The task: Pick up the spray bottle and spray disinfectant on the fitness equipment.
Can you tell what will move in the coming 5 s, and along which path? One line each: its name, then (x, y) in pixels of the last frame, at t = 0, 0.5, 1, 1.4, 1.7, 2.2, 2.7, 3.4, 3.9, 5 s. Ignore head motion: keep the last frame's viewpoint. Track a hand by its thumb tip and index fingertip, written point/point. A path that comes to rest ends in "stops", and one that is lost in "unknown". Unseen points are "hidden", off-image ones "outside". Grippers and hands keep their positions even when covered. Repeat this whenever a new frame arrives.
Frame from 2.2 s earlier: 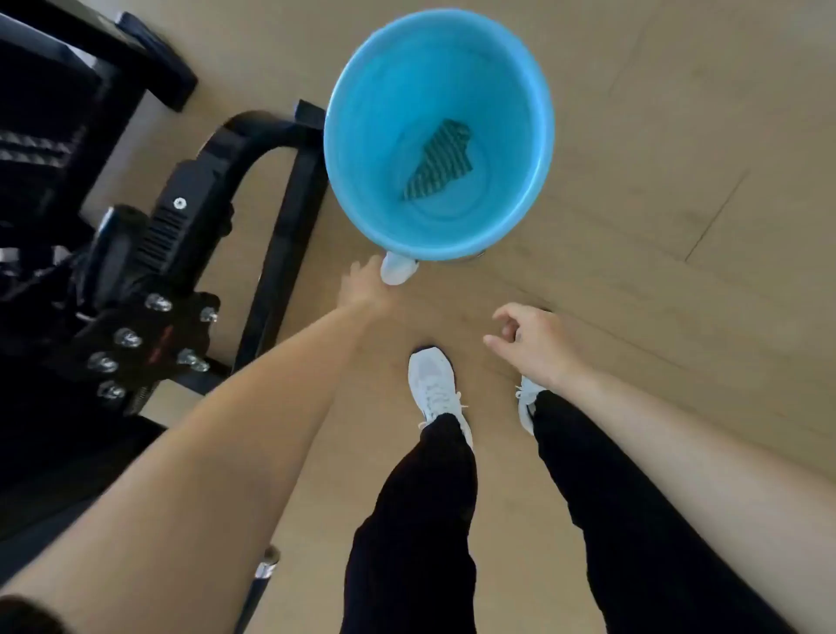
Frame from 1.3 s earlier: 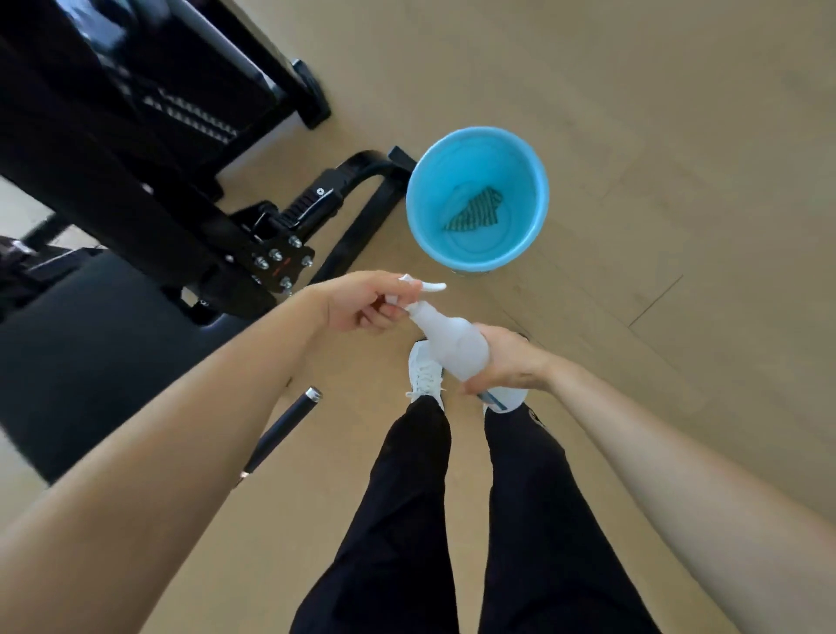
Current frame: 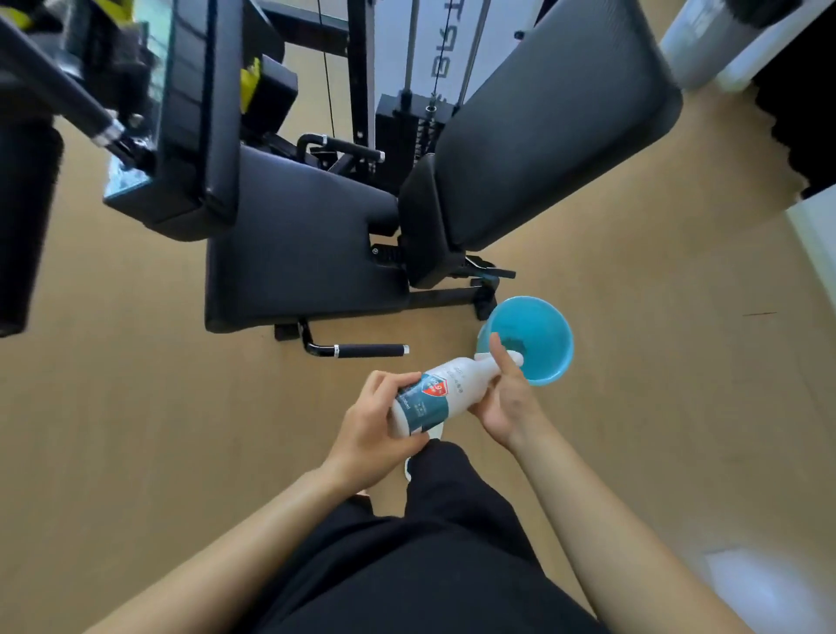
white spray bottle with teal label: (451, 390) (453, 317) (405, 289) (417, 262) (435, 249) (477, 231) (450, 262) (414, 274) (383, 275) (368, 235)
left hand: (426, 437)/(419, 378) (455, 348)/(427, 307) (410, 324)/(397, 308) (394, 291)/(394, 271) (406, 275)/(411, 251) (443, 260)/(451, 231) (422, 275)/(424, 261) (401, 273)/(390, 273) (401, 268)/(381, 289) (384, 232)/(366, 245)
right hand: (488, 336)/(486, 346) (456, 274)/(458, 278) (401, 244)/(406, 234) (424, 210)/(435, 208) (456, 183)/(470, 194) (512, 159)/(529, 162) (477, 204)/(484, 218) (425, 231)/(432, 245) (362, 237)/(371, 242) (342, 185)/(358, 194)

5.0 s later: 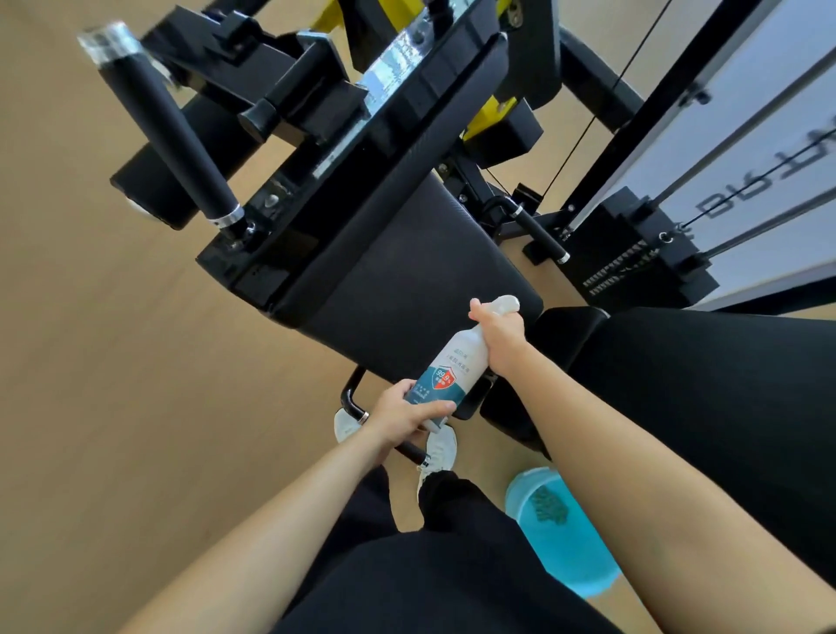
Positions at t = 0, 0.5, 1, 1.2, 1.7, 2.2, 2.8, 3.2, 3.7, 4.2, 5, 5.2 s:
white spray bottle with teal label: (457, 365) (451, 407) (405, 484) (384, 517) (326, 540) (327, 546) (359, 541) (363, 547) (358, 550) (337, 542) (367, 547) (370, 538)
left hand: (453, 403)/(434, 390) (450, 439)/(430, 427) (401, 533)/(383, 510) (377, 579)/(362, 547) (344, 566)/(337, 506) (338, 500)/(338, 484) (351, 482)/(350, 494) (359, 479)/(357, 478) (372, 476)/(364, 481) (360, 484)/(347, 508) (370, 489)/(348, 490) (383, 501)/(369, 500)
right hand: (470, 302)/(484, 314) (464, 343)/(478, 351) (415, 419)/(427, 427) (387, 454)/(393, 466) (331, 502)/(336, 497) (319, 533)/(356, 469) (335, 582)/(365, 532) (332, 588)/(367, 541) (325, 583)/(359, 543) (391, 566)/(417, 530) (350, 570)/(369, 531) (355, 561)/(363, 522)

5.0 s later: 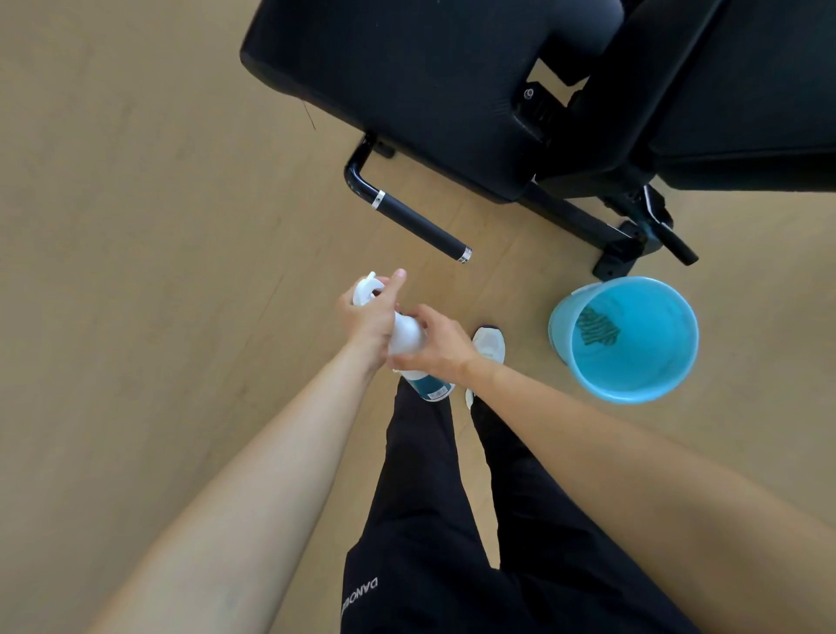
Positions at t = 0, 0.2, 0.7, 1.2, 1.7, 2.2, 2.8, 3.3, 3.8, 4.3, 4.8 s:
white spray bottle with teal label: (406, 340) (408, 332) (407, 339) (414, 338) (439, 357) (456, 352) (503, 288) (478, 68) outside outside outside
left hand: (400, 273)/(372, 280) (419, 286)/(401, 290) (418, 290)/(402, 296) (426, 281)/(409, 293) (450, 282)/(429, 299) (450, 276)/(436, 288) (519, 204)/(501, 196) outside outside outside outside
right hand: (388, 363)/(405, 326) (393, 357)/(397, 319) (395, 358)/(392, 326) (402, 354)/(397, 325) (425, 364)/(420, 339) (437, 358)/(432, 336) (482, 294)/(474, 262) (455, 50)/(453, 36) outside outside outside

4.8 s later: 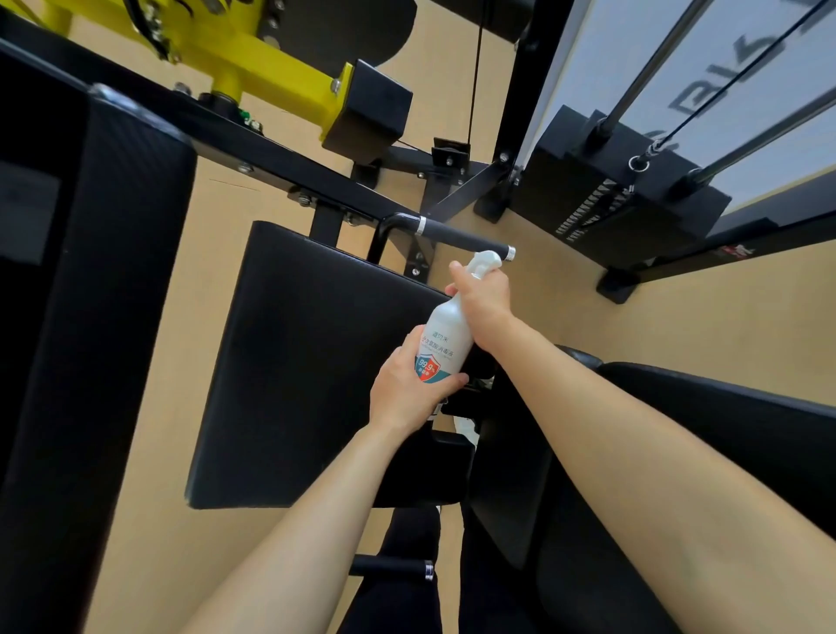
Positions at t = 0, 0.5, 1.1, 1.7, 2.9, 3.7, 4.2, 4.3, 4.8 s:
white spray bottle with teal label: (447, 339) (458, 355) (444, 469) outside outside outside outside outside outside
left hand: (467, 373)/(434, 330) (470, 398)/(447, 347) (458, 543)/(431, 460) outside outside outside unknown
right hand: (455, 264)/(459, 273) (479, 286)/(483, 293) (464, 379)/(472, 368) outside (177, 614)/(209, 614) (43, 532)/(91, 549) unknown

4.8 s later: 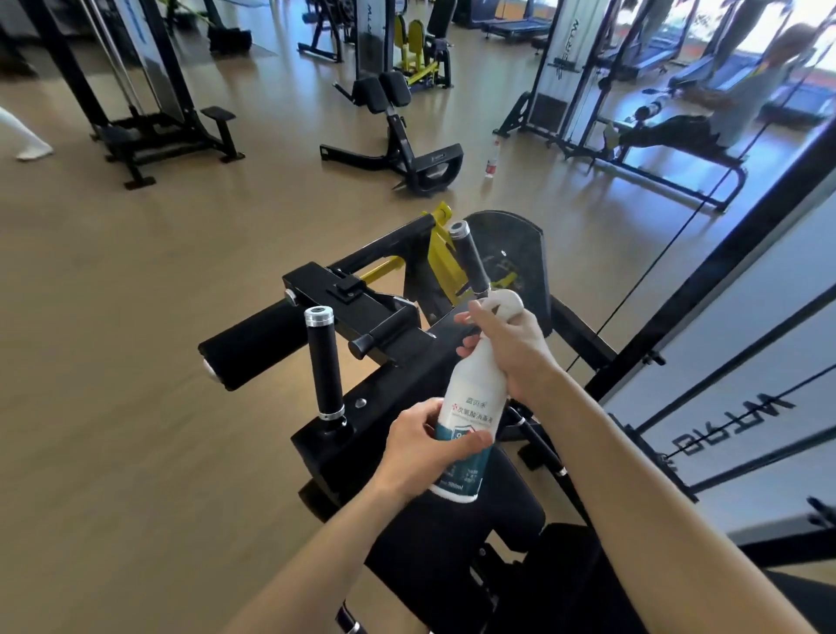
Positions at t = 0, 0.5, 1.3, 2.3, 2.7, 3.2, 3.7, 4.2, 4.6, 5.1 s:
white spray bottle with teal label: (475, 399) (415, 472) (285, 550) (137, 413) (187, 357) (206, 310) (209, 265) (252, 253) (234, 238) (196, 236)
black cylindrical roller pad: (263, 340) (263, 340) (263, 340) (263, 340) (263, 340) (263, 340) (263, 340) (263, 340) (295, 342) (291, 330)
left hand: (492, 437)/(471, 414) (442, 523)/(420, 479) (296, 605)/(303, 554) (122, 424)/(137, 431) (177, 355)/(179, 366) (192, 307)/(199, 315) (191, 259)/(200, 268) (239, 254)/(245, 263) (336, 260)/(350, 265) (318, 264)/(344, 271)
right hand: (469, 304)/(467, 317) (369, 382)/(380, 399) (283, 426)/(282, 445) (167, 367)/(169, 364) (217, 329)/(224, 326) (240, 293)/(244, 291) (249, 257)/(249, 258) (284, 245)/(286, 243) (271, 243)/(266, 242) (226, 254)/(217, 252)

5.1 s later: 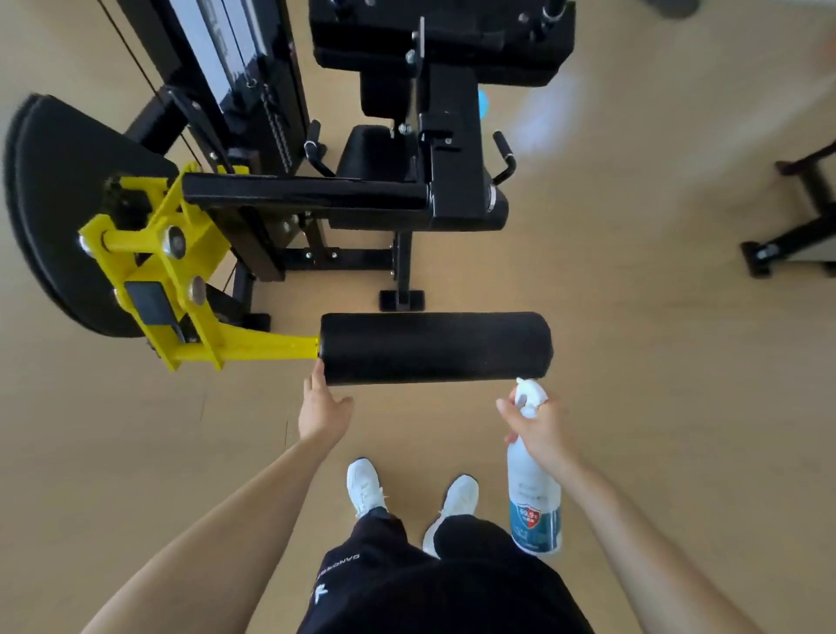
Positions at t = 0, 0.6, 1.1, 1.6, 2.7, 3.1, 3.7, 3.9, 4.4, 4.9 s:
white spray bottle with teal label: (533, 473) (563, 490) (505, 525) (453, 507) (521, 516) (531, 516) (531, 507) (529, 507) (478, 488) (427, 459)
left hand: (342, 400)/(320, 360) (349, 389)/(336, 369) (341, 364)/(331, 319) (330, 427)/(345, 392) (347, 391)/(353, 349) (353, 392)/(362, 369) (345, 387)/(351, 343) (342, 391)/(352, 364) (345, 366)/(341, 319) (326, 353)/(340, 319)
right hand: (501, 401)/(513, 409) (528, 417)/(538, 420) (473, 461)/(484, 463) (417, 442)/(430, 446) (519, 444)/(532, 431) (528, 449)/(533, 443) (517, 440)/(530, 445) (521, 438)/(533, 432) (446, 428)/(456, 410) (394, 400)/(411, 399)

